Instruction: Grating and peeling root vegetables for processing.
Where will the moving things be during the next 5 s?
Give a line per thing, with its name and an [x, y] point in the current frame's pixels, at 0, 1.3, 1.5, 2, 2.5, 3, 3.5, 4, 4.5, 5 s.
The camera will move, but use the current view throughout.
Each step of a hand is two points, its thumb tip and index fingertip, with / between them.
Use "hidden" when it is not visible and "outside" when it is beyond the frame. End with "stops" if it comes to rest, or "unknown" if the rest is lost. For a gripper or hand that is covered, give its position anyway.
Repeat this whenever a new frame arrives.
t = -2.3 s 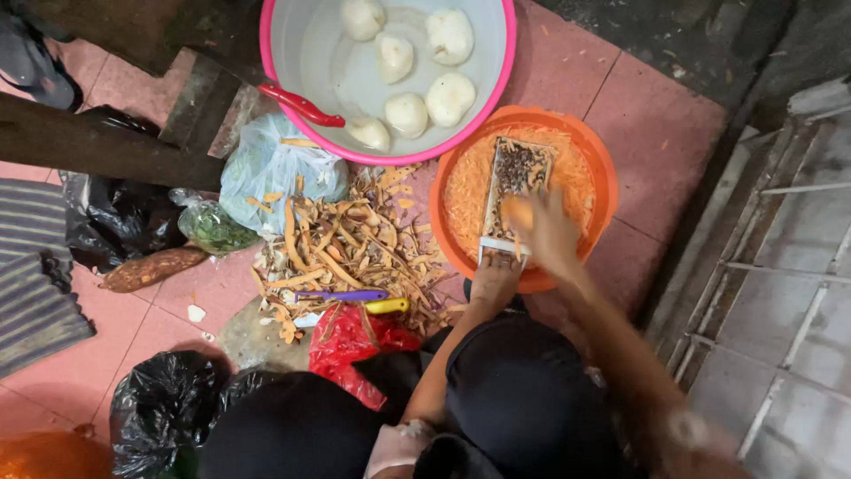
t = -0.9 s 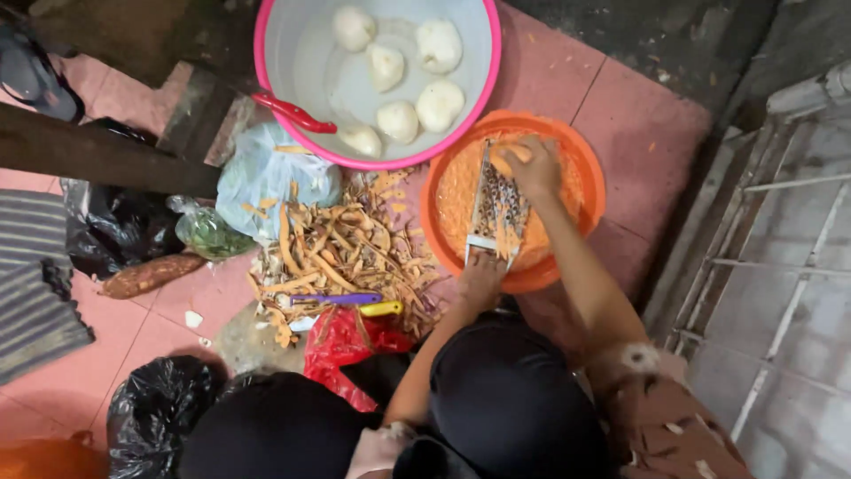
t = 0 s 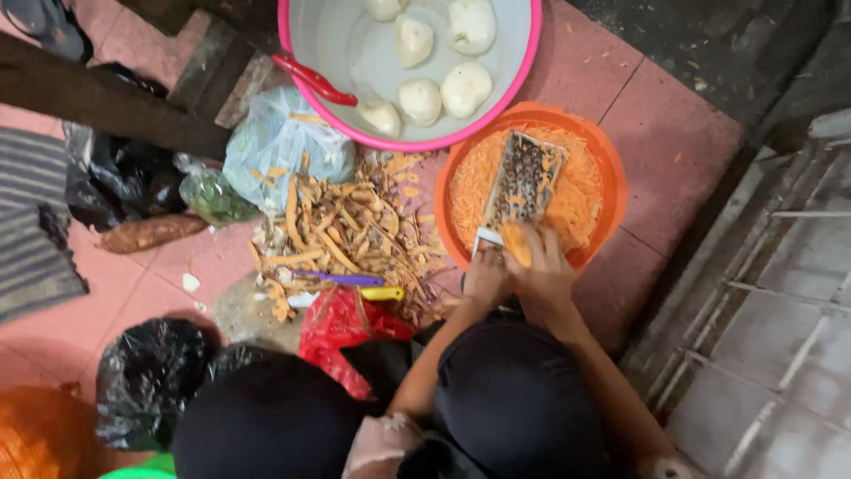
metal box grater with white handle: [520, 190] [514, 199] [503, 221] [508, 216] [505, 212] [507, 212] [508, 212] [515, 200] [515, 198] [510, 211]
peeled orange sweet potato piece: [516, 241] [510, 237] [509, 166] [525, 152] [503, 189] [510, 222] [496, 260] [503, 222] [513, 191] [515, 160]
left hand: [515, 271]/[505, 258] [510, 274]/[503, 266] [518, 283]/[506, 274] [517, 280]/[501, 270] [516, 277]/[504, 266] [521, 283]/[506, 272] [497, 289]/[489, 279] [520, 289]/[509, 269] [529, 271]/[514, 259] [529, 277]/[516, 264]
right hand: [509, 249]/[511, 246] [512, 225]/[523, 228] [496, 167]/[510, 152] [509, 158]/[529, 142] [494, 195]/[504, 173] [512, 206]/[520, 207] [483, 267]/[490, 264] [491, 202]/[503, 209] [508, 190]/[515, 168] [506, 158]/[523, 153]

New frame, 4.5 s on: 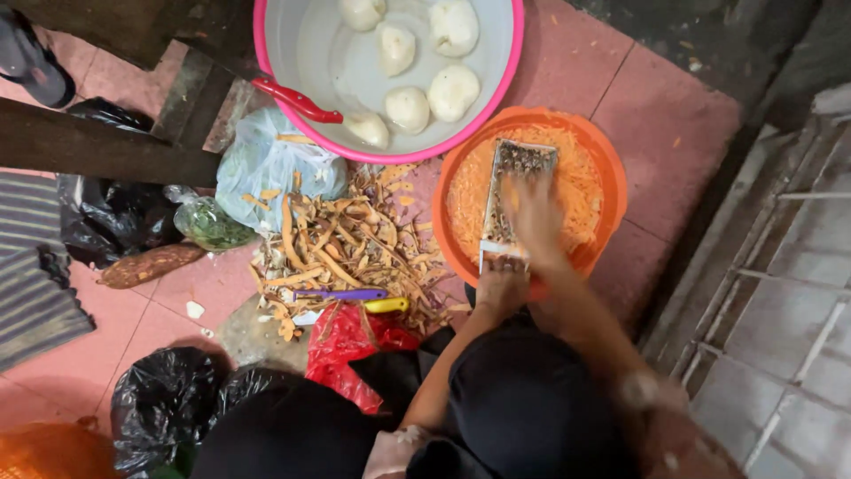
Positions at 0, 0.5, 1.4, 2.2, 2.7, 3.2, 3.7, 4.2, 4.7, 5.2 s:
peeled orange sweet potato piece: [511, 196] [511, 164] [504, 164] [505, 225] [505, 196] [507, 195] [504, 194] [506, 183] [530, 189] [524, 185]
left hand: [532, 274]/[517, 263] [534, 280]/[520, 267] [538, 272]/[524, 267] [523, 285]/[509, 279] [532, 282]/[520, 267] [542, 277]/[526, 265] [539, 283]/[526, 276] [544, 276]/[533, 270] [548, 301]/[525, 254] [530, 295]/[523, 267]
right hand: [506, 195]/[511, 173] [502, 163]/[518, 158] [496, 169]/[508, 155] [503, 237]/[513, 222] [501, 199]/[512, 190] [504, 192]/[517, 185] [499, 189]/[510, 191] [503, 173]/[511, 169] [532, 212]/[532, 178] [519, 194]/[523, 172]

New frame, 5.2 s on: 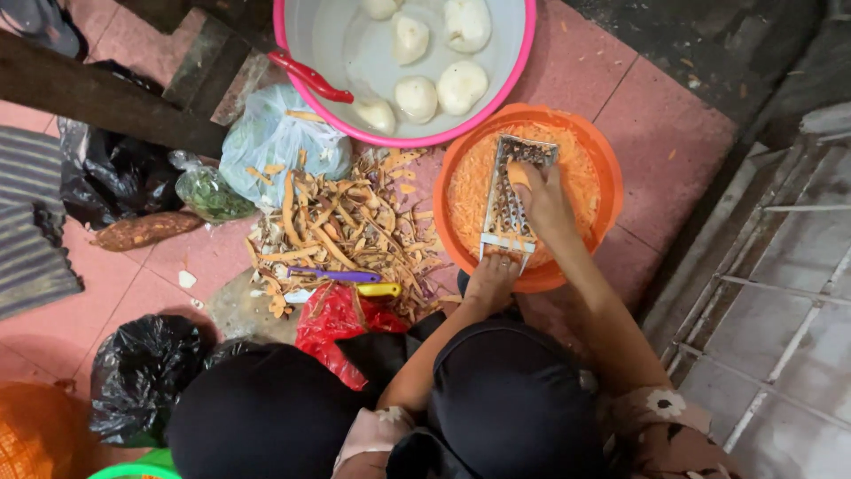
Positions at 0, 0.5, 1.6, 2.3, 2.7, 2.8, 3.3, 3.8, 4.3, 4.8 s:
peeled orange sweet potato piece: [520, 177] [522, 204] [514, 184] [505, 252] [504, 224] [502, 255] [503, 245] [498, 232] [502, 229] [514, 221]
left hand: [518, 289]/[513, 261] [519, 270]/[522, 259] [526, 285]/[523, 270] [522, 300]/[512, 289] [516, 286]/[513, 273] [518, 289]/[512, 276] [517, 288]/[512, 276] [525, 286]/[511, 275] [519, 286]/[511, 275] [518, 279]/[516, 271]
right hand: [514, 185]/[519, 163] [520, 222]/[523, 196] [523, 208]/[515, 183] [512, 263]/[511, 240] [508, 240]/[511, 219] [503, 260]/[507, 239] [511, 256]/[504, 236] [508, 243]/[502, 221] [513, 239]/[509, 214] [520, 228]/[521, 207]

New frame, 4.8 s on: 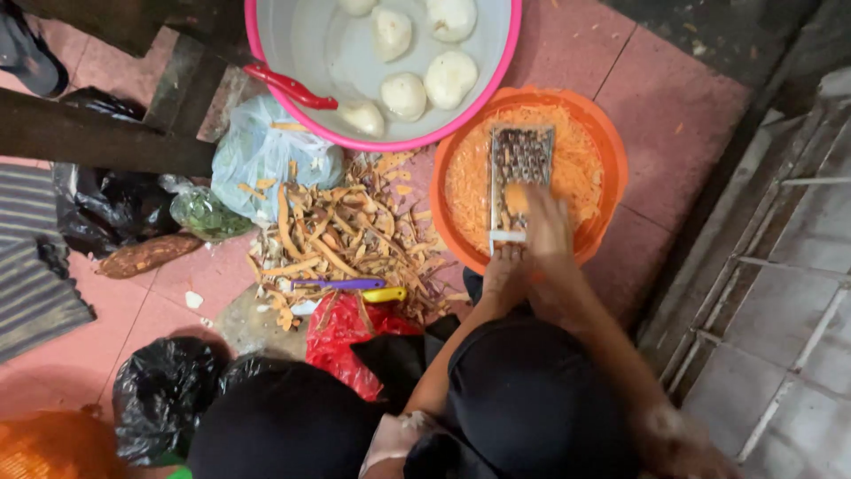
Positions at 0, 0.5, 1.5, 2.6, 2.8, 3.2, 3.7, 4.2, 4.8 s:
metal box grater with white handle: [519, 185] [519, 191] [514, 185] [510, 200] [515, 194] [512, 199] [517, 147] [509, 156] [515, 189]
peeled orange sweet potato piece: [517, 198] [508, 200] [504, 192] [503, 151] [504, 223] [509, 148] [624, 136] [633, 152] [530, 205]
left hand: [527, 257]/[524, 249] [524, 262]/[520, 256] [526, 263]/[522, 252] [522, 270]/[520, 263] [524, 269]/[517, 260] [523, 265]/[517, 259] [572, 157]/[541, 145] [547, 220]/[532, 200] [534, 286]/[522, 262]
right hand: [523, 204]/[523, 184] [516, 199]/[513, 184] [512, 192]/[509, 173] [510, 168]/[506, 151] [520, 217]/[516, 214] [521, 149]/[521, 136] [649, 152]/[652, 136] [666, 163]/[643, 166] [526, 218]/[533, 194]

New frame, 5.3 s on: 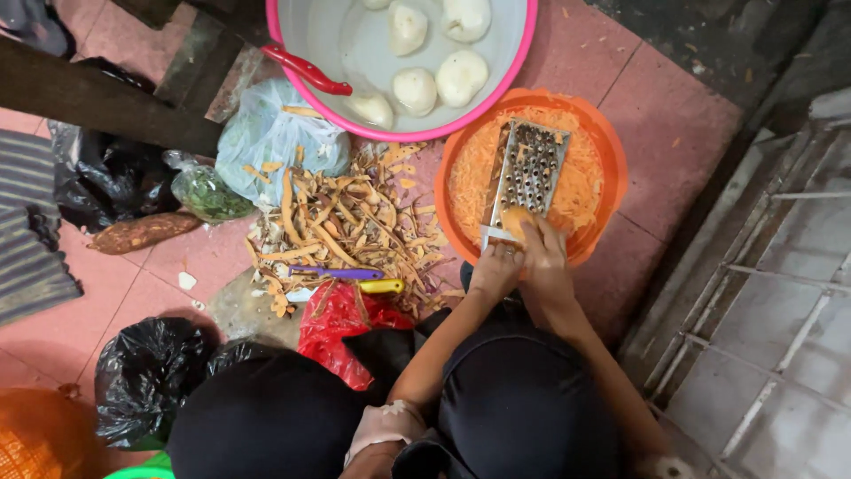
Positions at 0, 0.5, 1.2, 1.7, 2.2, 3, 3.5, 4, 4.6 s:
metal box grater with white handle: [525, 184] [520, 188] [521, 184] [517, 181] [523, 179] [508, 195] [512, 184] [509, 186] [514, 180]
peeled orange sweet potato piece: [517, 222] [516, 170] [509, 222] [501, 228] [509, 226] [519, 139] [518, 157] [517, 165] [502, 220]
right hand: [522, 243]/[519, 221] [522, 184]/[516, 166] [519, 218]/[512, 208] [514, 234]/[511, 218] [516, 228]/[510, 217] [530, 144]/[528, 149] [531, 166]/[522, 169] [520, 178]/[514, 184] [511, 216]/[503, 208]

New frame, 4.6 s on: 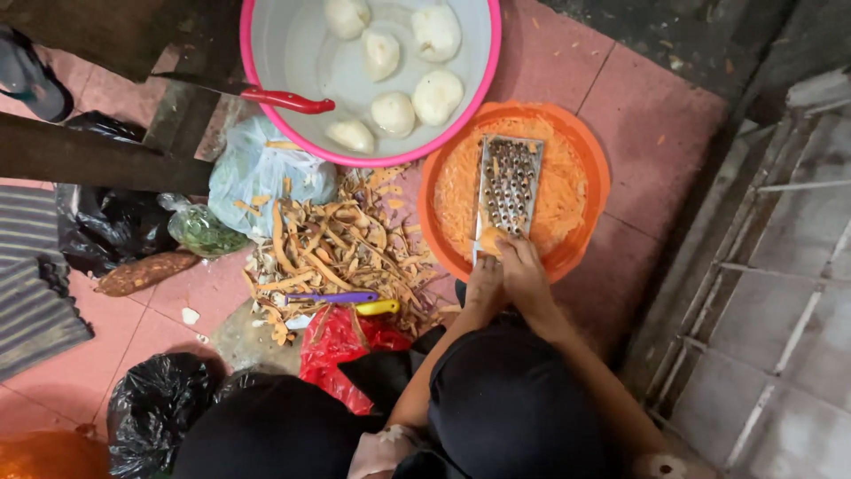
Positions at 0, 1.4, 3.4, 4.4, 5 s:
peeled orange sweet potato piece: [493, 241] [502, 221] [510, 149] [500, 161] [488, 229]
right hand: [502, 236]/[492, 229] [511, 231]/[503, 216] [505, 162]/[514, 141] [510, 159]/[514, 167] [505, 159]/[503, 168]

